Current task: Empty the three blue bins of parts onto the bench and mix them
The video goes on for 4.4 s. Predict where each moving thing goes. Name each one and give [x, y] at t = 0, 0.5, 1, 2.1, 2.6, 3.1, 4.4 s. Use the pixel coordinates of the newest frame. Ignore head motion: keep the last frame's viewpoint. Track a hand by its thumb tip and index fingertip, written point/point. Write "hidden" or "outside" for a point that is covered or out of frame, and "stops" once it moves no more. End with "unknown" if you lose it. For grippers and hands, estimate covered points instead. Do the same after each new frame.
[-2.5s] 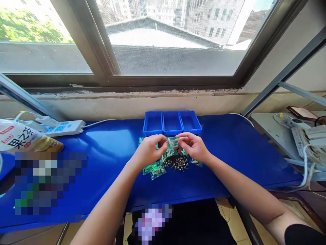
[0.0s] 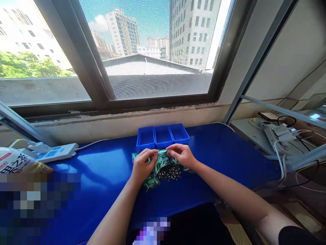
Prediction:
small clear bag of green circuit boards: [162, 156] [162, 152] [160, 153] [161, 151] [162, 149] [163, 141] [150, 137]
left hand: [157, 155]/[159, 152] [157, 155]/[158, 151] [154, 152]/[151, 144] [148, 148]/[151, 146] [157, 151]/[157, 146] [156, 148]/[160, 146] [148, 135]/[147, 137]
right hand: [169, 152]/[166, 151] [166, 151]/[169, 148] [164, 150]/[164, 149] [167, 148]/[167, 147] [167, 148]/[167, 146] [169, 145]/[167, 143] [169, 148]/[167, 147]

